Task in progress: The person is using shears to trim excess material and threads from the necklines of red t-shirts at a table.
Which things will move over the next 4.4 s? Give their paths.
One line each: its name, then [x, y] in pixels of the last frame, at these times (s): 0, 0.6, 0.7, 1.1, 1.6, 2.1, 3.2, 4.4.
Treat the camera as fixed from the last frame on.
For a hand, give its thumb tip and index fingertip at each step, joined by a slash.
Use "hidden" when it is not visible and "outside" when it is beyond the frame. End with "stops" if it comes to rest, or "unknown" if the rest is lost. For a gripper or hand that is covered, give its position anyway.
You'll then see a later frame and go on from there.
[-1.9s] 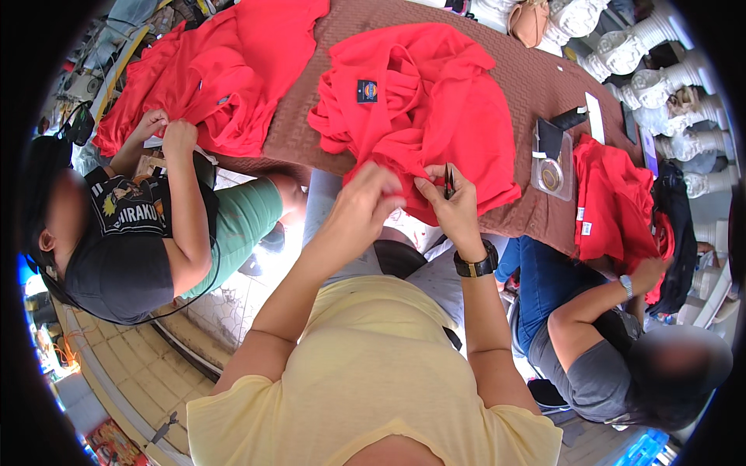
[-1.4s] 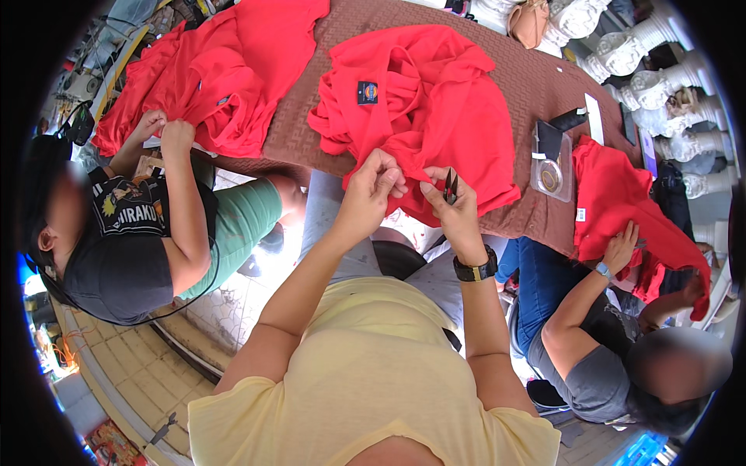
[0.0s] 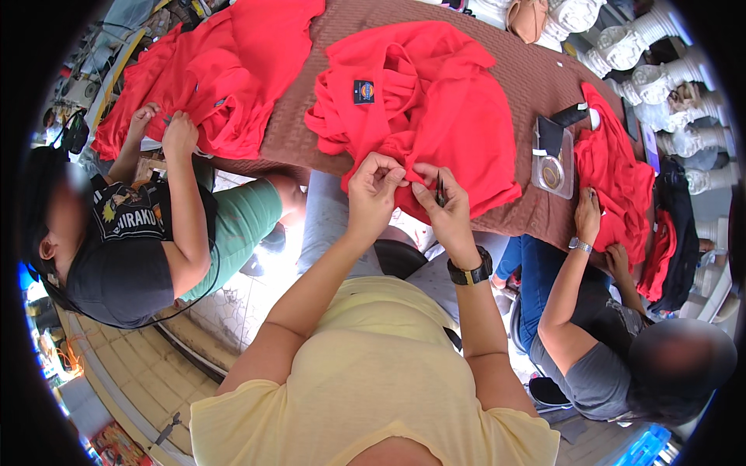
small black thread snips: [441, 192] [408, 193] [408, 193] [408, 196] [422, 194] [435, 192] [442, 188] [403, 197]
left hand: [400, 168]/[399, 169] [395, 174]/[393, 175] [396, 174]/[394, 177] [399, 174]/[395, 178] [394, 173]/[393, 178] [397, 179]/[390, 172] [398, 179]/[392, 174] [387, 181]/[387, 181]
right hand: [420, 183]/[418, 167] [414, 179]/[404, 208] [413, 176]/[403, 207] [409, 169]/[405, 202] [408, 172]/[406, 204] [415, 183]/[418, 172] [417, 182]/[419, 176] [409, 187]/[402, 211]

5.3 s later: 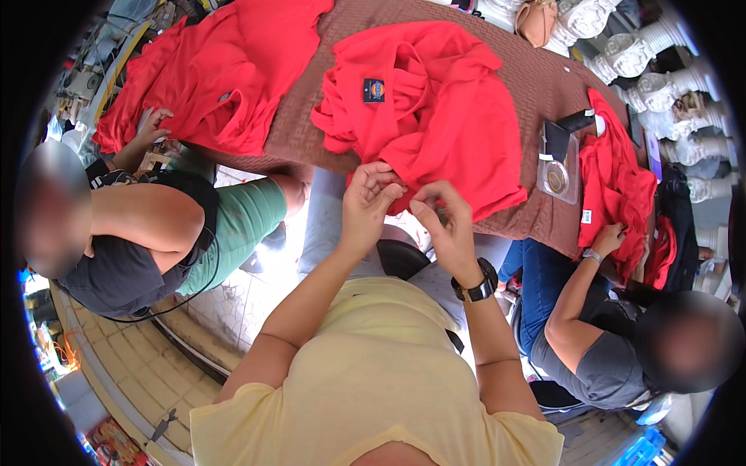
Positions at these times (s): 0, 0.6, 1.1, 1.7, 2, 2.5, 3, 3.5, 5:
small black thread snips: [441, 212] [465, 183] [448, 212] [437, 201] [483, 215] [466, 197] [510, 193] [488, 178] [511, 155]
left hand: [396, 180]/[395, 176] [418, 148]/[414, 150] [435, 162]/[438, 163] [430, 167]/[433, 166] [407, 223]/[410, 215] [418, 162]/[421, 145] [374, 161]/[378, 134] [349, 89]/[327, 77] [422, 206]/[435, 194]
right hand: [411, 204]/[420, 203] [442, 163]/[439, 162] [462, 182]/[431, 206] [451, 169]/[434, 195] [500, 187]/[476, 212] [452, 181]/[456, 172] [495, 174]/[508, 158] [463, 163]/[479, 150] [486, 134]/[494, 133]

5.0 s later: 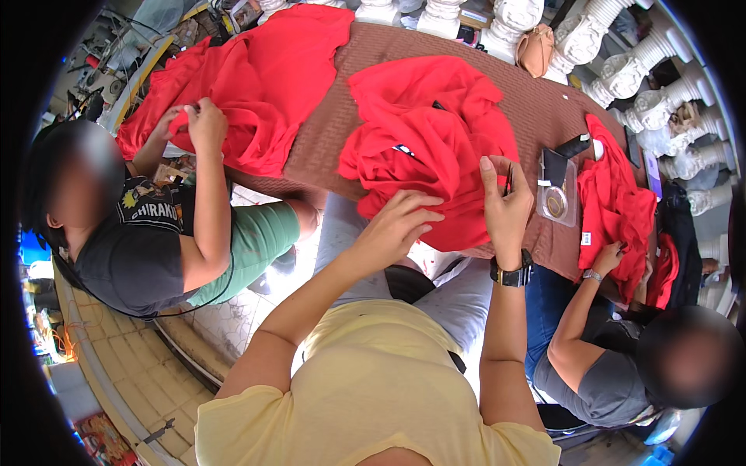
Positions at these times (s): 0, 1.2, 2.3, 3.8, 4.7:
red t-shirt: [429, 149] [432, 151] [441, 144] [440, 142] [471, 82]
small black thread snips: [508, 181] [539, 164] [538, 116] [467, 191] hidden
left hand: [427, 229]/[439, 217] [379, 187]/[375, 161] [413, 27]/[405, 24] [439, 167]/[437, 168] outside
right hand: [484, 162]/[493, 161] [521, 146]/[533, 145] [515, 107]/[528, 93] [440, 180]/[450, 166] [616, 39]/[626, 32]

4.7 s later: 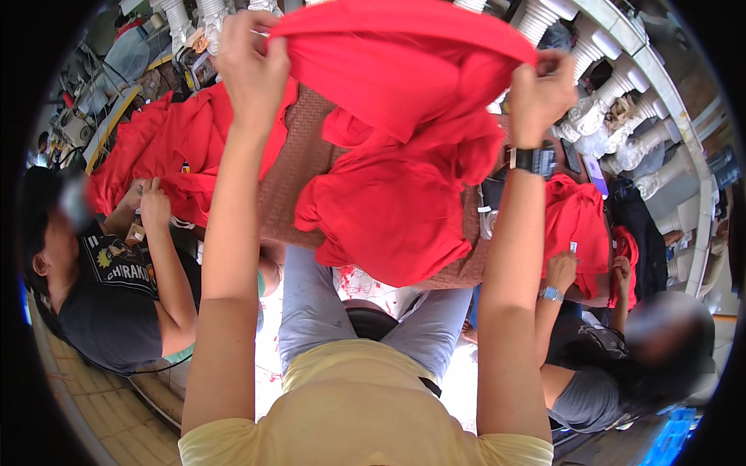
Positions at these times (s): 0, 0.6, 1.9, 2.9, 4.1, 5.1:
red t-shirt: [402, 134] [400, 149] [383, 201] stops
small black thread snips: hidden hidden [423, 250] [378, 267] [396, 252] [370, 265]
left hand: [272, 35]/[273, 20] [280, 44]/[295, 22] [371, 244]/[366, 236] [360, 250]/[358, 249] [355, 242]/[352, 237] [357, 248]/[355, 249]
right hand: [530, 67]/[539, 57] [557, 134]/[554, 123] [404, 250]/[412, 239] [384, 248]/[367, 271] [381, 247]/[382, 251] [373, 245]/[362, 270]

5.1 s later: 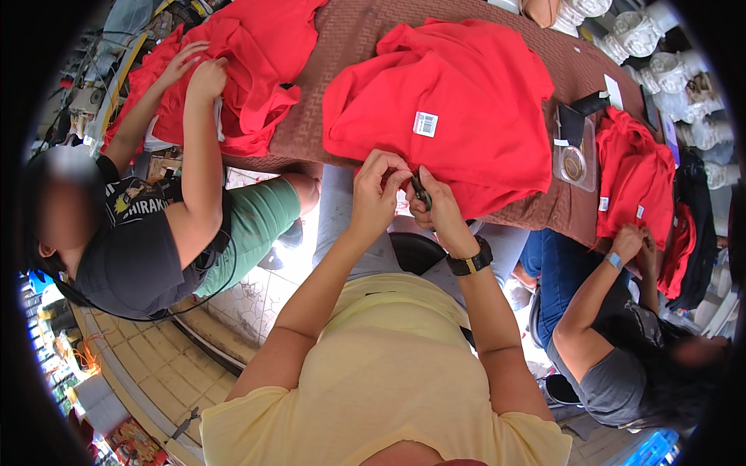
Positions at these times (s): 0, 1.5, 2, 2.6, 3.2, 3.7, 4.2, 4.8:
small black thread snips: [421, 191] hidden [430, 187] [414, 180] [458, 179] [448, 173] [469, 151] [461, 145]
left hand: [405, 170]/[402, 171] [399, 168]/[398, 169] [400, 166]/[397, 160] [401, 167]/[397, 167] [392, 177]/[390, 175] [389, 166]/[392, 153] [380, 133]/[379, 124] [418, 142]/[414, 137]
right hand: [426, 167]/[411, 196] [416, 156]/[415, 193] [436, 164]/[420, 196] [418, 159]/[410, 194] [432, 177]/[442, 179] [445, 177]/[449, 163] [451, 140]/[457, 142] [443, 137]/[452, 128]

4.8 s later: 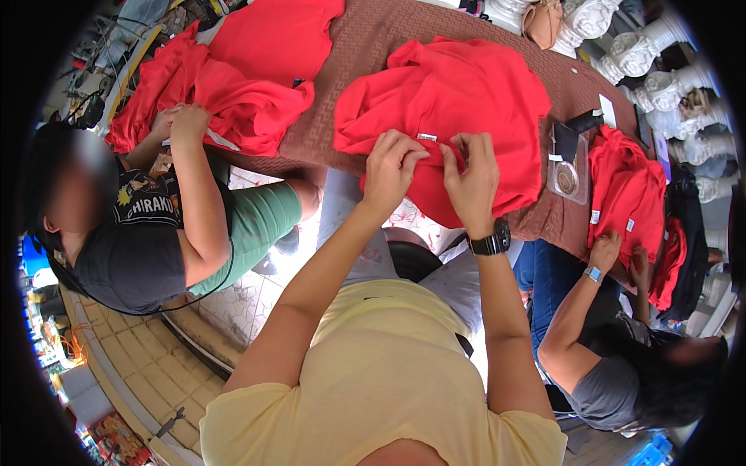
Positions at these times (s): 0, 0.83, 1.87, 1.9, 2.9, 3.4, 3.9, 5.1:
red t-shirt: [445, 126] [446, 124] [446, 123] [445, 123] [445, 129] [444, 128] [443, 110] [452, 128]
small black thread snips: [463, 156] [432, 151] [419, 148] [419, 148] [515, 170] [568, 130] [593, 131] [521, 195]
left hand: [423, 151]/[420, 146] [405, 145]/[401, 145] [405, 142]/[405, 142] [405, 142]/[405, 142] [369, 160]/[374, 146] [344, 57]/[345, 59] outside [361, 173]/[373, 151]
right hand: [446, 148]/[456, 140] [428, 156]/[437, 151] [419, 153]/[427, 147] [418, 153]/[426, 146] [512, 176]/[516, 155] [557, 119]/[562, 111] [577, 116]/[580, 114] [500, 196]/[506, 184]

